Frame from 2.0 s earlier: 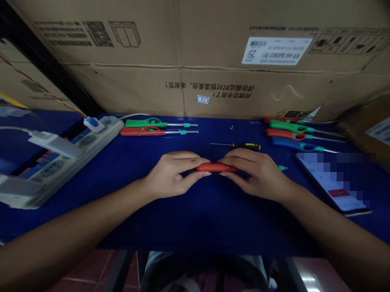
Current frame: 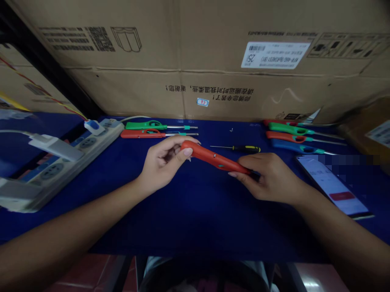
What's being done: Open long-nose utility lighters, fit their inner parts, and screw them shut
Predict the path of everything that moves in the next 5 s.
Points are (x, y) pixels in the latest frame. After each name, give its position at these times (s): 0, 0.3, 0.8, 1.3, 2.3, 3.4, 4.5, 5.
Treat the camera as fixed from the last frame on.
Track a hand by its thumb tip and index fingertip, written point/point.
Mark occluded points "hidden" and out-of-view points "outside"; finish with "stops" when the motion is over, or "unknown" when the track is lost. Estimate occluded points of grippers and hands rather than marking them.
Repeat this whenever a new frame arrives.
red long-nose lighter: (218, 161) (212, 165) (210, 158) (215, 172) (207, 154) (210, 166) (209, 162) (209, 166)
left hand: (195, 151)/(198, 145) (209, 166)/(205, 161) (206, 154)/(203, 140) (213, 183)/(214, 170) (200, 153)/(194, 149) (202, 171)/(211, 164) (202, 167)/(210, 158) (203, 172)/(212, 164)
right hand: (231, 175)/(247, 181) (225, 179)/(238, 185) (226, 172)/(219, 158) (223, 180)/(215, 168) (230, 170)/(226, 166) (229, 169)/(226, 163) (234, 166)/(229, 158) (238, 167)/(228, 166)

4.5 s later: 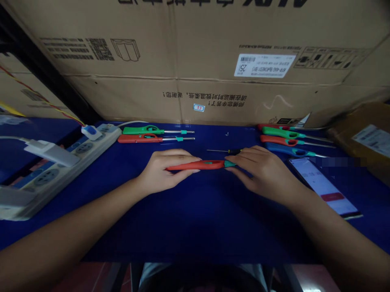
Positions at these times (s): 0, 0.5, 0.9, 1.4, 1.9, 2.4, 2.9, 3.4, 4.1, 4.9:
red long-nose lighter: (204, 165) (204, 170) (203, 172) (207, 169) (207, 170) (211, 172) (213, 176) (214, 176) (211, 177) (211, 177)
black and yellow screwdriver: (233, 152) (233, 152) (233, 152) (233, 152) (233, 152) (234, 153) (250, 144) (250, 146) (233, 149) (227, 160)
tiny silver screw: (227, 134) (227, 134) (227, 134) (227, 134) (227, 134) (227, 134) (227, 134) (227, 134) (192, 140) (192, 145)
left hand: (198, 171)/(206, 162) (199, 176)/(208, 168) (198, 177)/(210, 169) (201, 174)/(199, 172) (203, 177)/(202, 174) (196, 177)/(198, 167) (196, 179)/(199, 167) (198, 180)/(200, 168) (198, 161)/(195, 141) (181, 144)/(184, 137)
right hand: (229, 169)/(224, 161) (233, 170)/(223, 169) (233, 172)/(223, 170) (231, 167)/(226, 163) (228, 175)/(225, 174) (239, 157)/(234, 148) (249, 148)/(248, 144) (249, 148)/(248, 145) (241, 149)/(237, 150) (229, 163)/(227, 159)

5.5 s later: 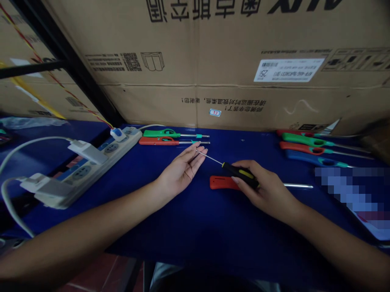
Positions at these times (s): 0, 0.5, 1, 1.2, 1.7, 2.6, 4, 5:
red long-nose lighter: (229, 183) (229, 183) (229, 183) (229, 183) (229, 183) (241, 189) (244, 195) (244, 195)
black and yellow screwdriver: (233, 170) (232, 169) (234, 167) (236, 165) (240, 162) (287, 153) (247, 168) (247, 178)
tiny silver screw: (197, 151) (198, 150) (199, 151) (202, 152) (208, 154) (227, 187) hidden hidden
left hand: (195, 151)/(198, 143) (195, 150)/(198, 143) (196, 148)/(199, 143) (196, 149)/(200, 143) (202, 150)/(204, 145) (228, 203)/(229, 185) (234, 213)/(233, 191) (235, 213)/(234, 192)
right hand: (234, 179)/(231, 167) (233, 178)/(231, 169) (236, 172)/(233, 169) (238, 166)/(234, 168) (244, 160)/(240, 161) (285, 130)/(286, 140) (246, 171)/(240, 144) (246, 178)/(236, 154)

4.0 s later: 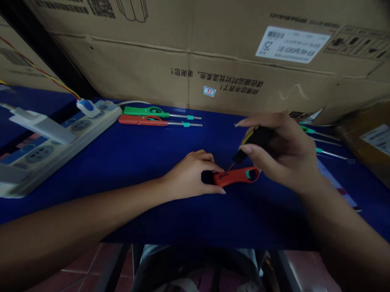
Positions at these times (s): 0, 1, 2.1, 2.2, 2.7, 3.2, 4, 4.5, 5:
black and yellow screwdriver: (249, 146) (252, 155) (253, 153) (245, 150) (247, 150) (250, 153) (245, 149) (242, 152) (247, 151)
right hand: (245, 152)/(242, 121) (246, 158)/(242, 128) (236, 166)/(240, 125) (240, 164)/(242, 113) (241, 163)/(241, 112) (235, 166)/(238, 134) (244, 159)/(240, 121) (245, 165)/(238, 118) (248, 163)/(238, 130)

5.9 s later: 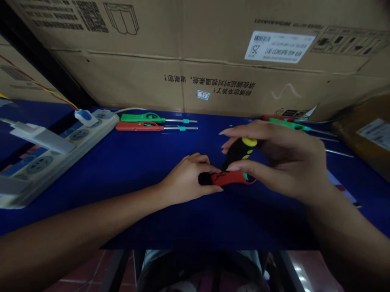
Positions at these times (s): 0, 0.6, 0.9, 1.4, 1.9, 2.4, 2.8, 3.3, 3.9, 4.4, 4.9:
red long-nose lighter: (234, 178) (235, 176) (233, 178) (234, 177) (234, 178) (233, 180) (234, 168) (241, 169) (300, 125) (347, 131) (347, 131)
black and yellow screwdriver: (237, 153) (230, 149) (233, 155) (237, 152) (235, 153) (234, 155) (291, 132) (235, 163) (286, 128) (269, 128) (246, 146)
red long-nose lighter: (145, 127) (145, 127) (145, 127) (145, 127) (145, 127) (145, 127) (145, 127) (145, 127) (151, 130) (201, 150) (216, 170)
left hand: (222, 190)/(221, 174) (223, 191)/(221, 174) (223, 190)/(221, 174) (222, 190)/(221, 174) (222, 189)/(221, 174) (221, 189)/(221, 174) (218, 180)/(216, 164) (161, 133)/(171, 124) (152, 135)/(156, 127) (192, 157)/(195, 139) (207, 176)/(209, 161)
right hand: (233, 169)/(224, 130) (236, 163)/(221, 129) (231, 170)/(223, 138) (230, 163)/(229, 134) (229, 168)/(227, 135) (227, 170)/(224, 143) (259, 146)/(259, 142) (233, 163)/(221, 157) (278, 130)/(272, 122) (264, 134)/(258, 124) (243, 145)/(230, 139)

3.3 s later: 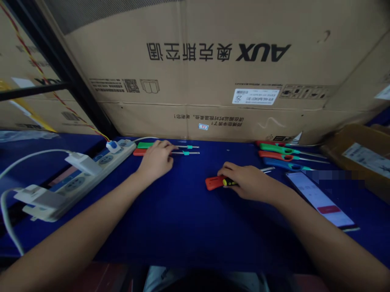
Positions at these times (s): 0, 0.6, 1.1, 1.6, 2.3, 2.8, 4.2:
red long-nose lighter: (219, 182) (272, 152) (286, 159) stops
black and yellow screwdriver: (230, 182) (276, 152) (260, 153) (241, 168) (251, 170) (263, 172) (263, 172)
red long-nose lighter: (146, 152) (162, 156) (201, 172) (214, 189) (209, 189) (208, 188) (210, 177)
left hand: (170, 158)/(178, 150) (162, 159)/(166, 152) (195, 178)/(197, 162) (208, 196)/(210, 181) (197, 172)/(200, 166) (200, 193)/(197, 190) (199, 178)/(204, 169)
right hand: (231, 183)/(220, 178) (270, 153)/(265, 146) (258, 158)/(251, 149) (239, 168)/(228, 162) (226, 173)/(230, 177) (228, 197)/(232, 192) (233, 179)/(232, 181)

